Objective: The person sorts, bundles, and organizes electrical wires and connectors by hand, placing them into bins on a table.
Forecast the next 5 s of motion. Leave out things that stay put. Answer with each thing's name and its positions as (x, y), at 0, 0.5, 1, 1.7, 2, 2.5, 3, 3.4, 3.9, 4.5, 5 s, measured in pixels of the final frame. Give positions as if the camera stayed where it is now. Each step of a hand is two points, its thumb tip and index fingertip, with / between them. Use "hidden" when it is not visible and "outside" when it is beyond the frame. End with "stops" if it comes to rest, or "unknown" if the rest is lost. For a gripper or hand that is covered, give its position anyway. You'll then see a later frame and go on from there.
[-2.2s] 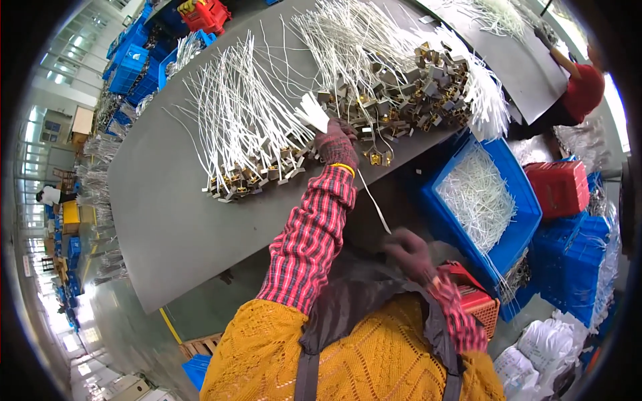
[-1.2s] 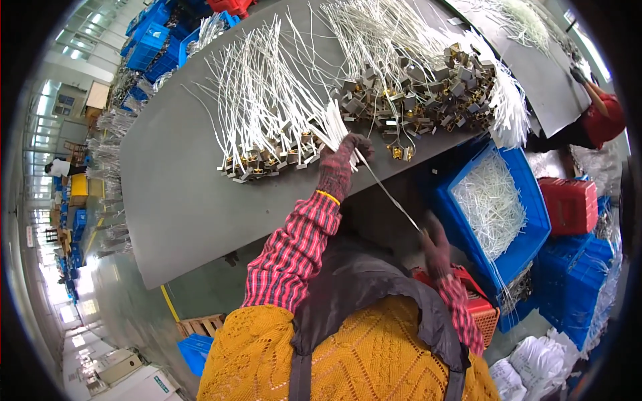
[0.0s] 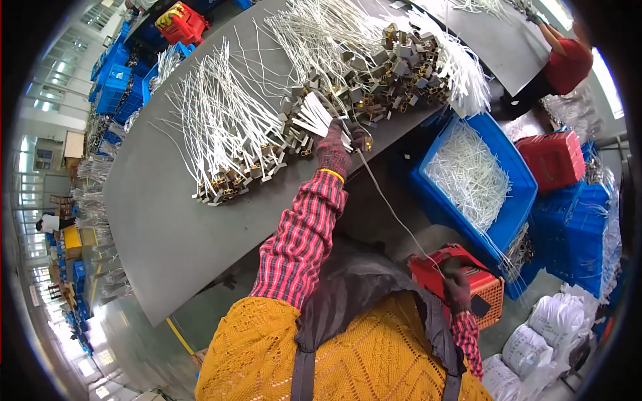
bunch of short white sleeves: (317, 117) (288, 119) (313, 145) (277, 137) (335, 124) (348, 122) (339, 128) (332, 125) (306, 130) (246, 137) (310, 143)
thin wire with brass connector: (379, 190) (385, 197) (292, 125) hidden hidden hidden hidden hidden hidden hidden hidden
thin wire with brass connector: hidden hidden hidden (363, 119) (359, 122) (367, 126) (383, 194) (406, 206) (377, 194) (362, 197) (276, 106)
left hand: (335, 120)/(340, 121) (312, 122)/(308, 122) (329, 145)/(342, 154) (296, 143)/(302, 146) (347, 136)/(351, 139) (367, 132)/(372, 139) (368, 140)/(367, 145) (353, 125)/(362, 127) (325, 132)/(335, 135) (262, 128)/(269, 125) (324, 153)/(331, 158)
right hand: (446, 279)/(446, 271) (461, 296)/(464, 291) (365, 186)/(370, 164) (376, 160)/(373, 143) (380, 174)/(370, 159) (390, 186)/(378, 175) (416, 274)/(416, 267) (464, 311)/(465, 307) (452, 277)/(451, 273) (457, 272)/(457, 266) (343, 163)/(346, 147)

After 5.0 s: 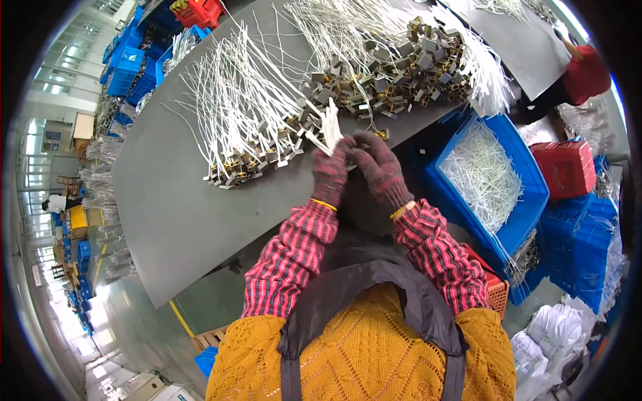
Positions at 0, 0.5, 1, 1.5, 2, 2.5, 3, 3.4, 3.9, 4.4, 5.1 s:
bunch of short white sleeves: (329, 130) (253, 114) (231, 144) (285, 133) (291, 111) (331, 98) (300, 100) (318, 120) (259, 123) (350, 103) (335, 124)
thin wire with brass connector: hidden hidden hidden hidden (361, 90) (381, 159) (397, 176) (358, 153) hidden hidden hidden
thin wire with brass connector: hidden hidden hidden hidden hidden hidden hidden hidden hidden (376, 104) (417, 193)
left hand: (343, 141)/(349, 146) (258, 127)/(251, 131) (236, 133)/(247, 128) (304, 130)/(312, 128) (315, 120)/(324, 123) (346, 102)/(357, 110) (321, 99)/(334, 101) (338, 124)/(349, 130) (272, 117)/(281, 122) (368, 111)/(375, 124) (353, 121)/(365, 124)
right hand: (362, 152)/(365, 136) (366, 75)/(381, 82) (400, 103)/(400, 82) (371, 110)/(367, 98) (367, 137)/(368, 132) (420, 248)/(421, 244) (469, 293)/(470, 288) (420, 219)/(423, 204) (380, 105)/(389, 88) (378, 171)/(383, 162) (469, 311)/(472, 308)

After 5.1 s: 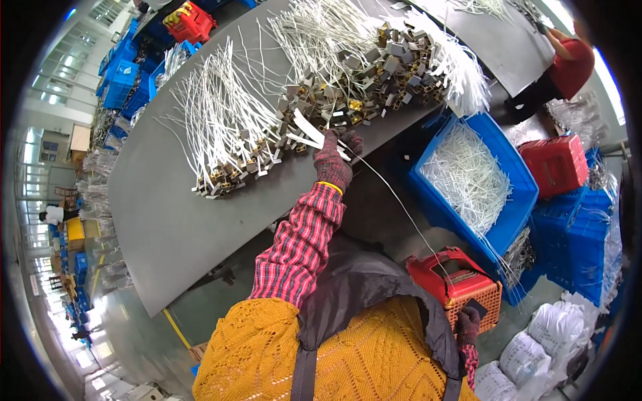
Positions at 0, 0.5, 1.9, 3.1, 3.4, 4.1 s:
bunch of short white sleeves: (311, 133) (335, 144) (324, 120) (275, 121) (253, 126) (261, 127)
thin wire with brass connector: hidden hidden (362, 177) (270, 112) (254, 116) (238, 105)
left hand: (328, 130)/(340, 132) (353, 143)/(364, 147) (344, 127)/(350, 132) (292, 118)/(308, 124) (266, 121)/(278, 121) (269, 134)/(273, 138)
right hand: (460, 314)/(463, 311) (457, 327)/(460, 325) (381, 236)/(380, 228) (338, 158)/(344, 143) (316, 160)/(320, 142) (300, 151)/(298, 127)

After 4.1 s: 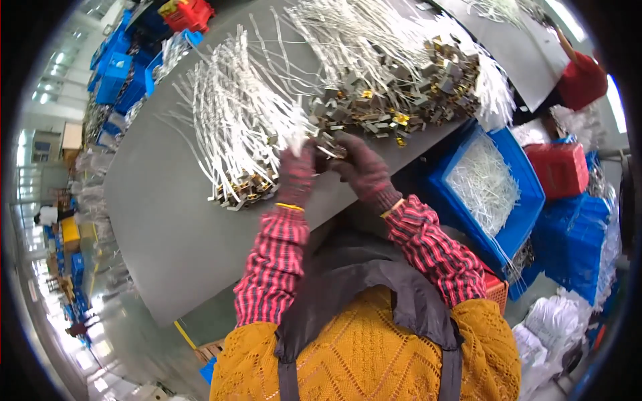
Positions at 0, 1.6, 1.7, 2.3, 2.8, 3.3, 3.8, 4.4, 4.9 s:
bunch of short white sleeves: (296, 134) (354, 123) (344, 119) (333, 135) (285, 131) (351, 130) (343, 124) (386, 177) (234, 186)
thin wire with brass connector: hidden (427, 205) (419, 201) (298, 95) hidden hidden hidden hidden hidden
thin wire with brass connector: hidden hidden hidden hidden (396, 102) (403, 192) (424, 202) (330, 137) (255, 126)
left hand: (306, 143)/(308, 146) (374, 121)/(389, 125) (364, 119)/(378, 122) (353, 144)/(356, 149) (305, 134)/(311, 139) (368, 132)/(379, 138) (364, 123)/(376, 126) (399, 181)/(407, 181) (248, 177)/(259, 177)
right hand: (345, 166)/(344, 139) (465, 307)/(469, 301) (464, 304)/(466, 298) (367, 161)/(374, 139) (395, 141)/(383, 124) (446, 271)/(445, 260) (477, 298)/(479, 292) (416, 208)/(425, 181) (299, 171)/(297, 154)

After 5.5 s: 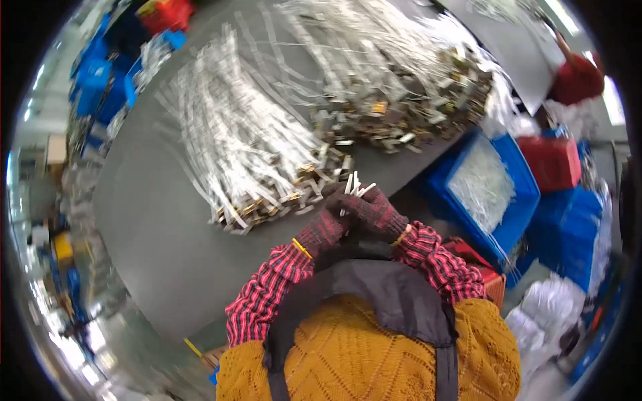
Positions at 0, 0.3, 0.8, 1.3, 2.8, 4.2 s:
bunch of short white sleeves: (353, 190) (464, 196) hidden hidden hidden hidden
bundle of sleeved wires with brass connectors: (246, 135) (246, 135) (238, 128) (237, 146) (226, 139) (148, 214)
left hand: (361, 222)/(360, 208) (376, 207)/(371, 205) (289, 145)/(296, 132) (265, 162)/(265, 145) (228, 152)/(237, 159) (138, 212)/(128, 194)
right hand: (346, 202)/(336, 192) (471, 186)/(465, 181) (473, 195)/(473, 193) (345, 169)/(340, 160) (227, 136)/(236, 149) (235, 223)/(183, 180)

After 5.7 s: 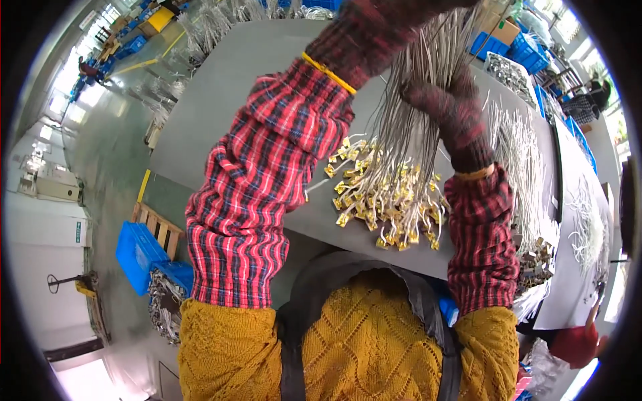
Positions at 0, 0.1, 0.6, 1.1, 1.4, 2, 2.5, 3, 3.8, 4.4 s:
bundle of sleeved wires with brass connectors: (433, 55) (429, 68) (435, 79) (403, 96) (407, 98) (398, 110) (361, 118) (379, 104) (378, 100) (424, 135)
left hand: (470, 5)/outside (463, 18)/outside (477, 23)/(473, 2) (469, 43)/(462, 21) (465, 56)/(455, 34) (451, 82)/(438, 54) (409, 79)/(393, 34) (390, 81)/(390, 64) (388, 93)/(408, 85) (454, 137)/(457, 123)
right hand: (408, 82)/(418, 40) (399, 96)/(406, 64) (411, 84)/(417, 69) (382, 83)/(398, 35) (392, 80)/(399, 57) (374, 131)/(391, 86) (330, 132)/(355, 113) (429, 140)/(431, 123) (395, 155)/(416, 112) (393, 139)/(398, 125)

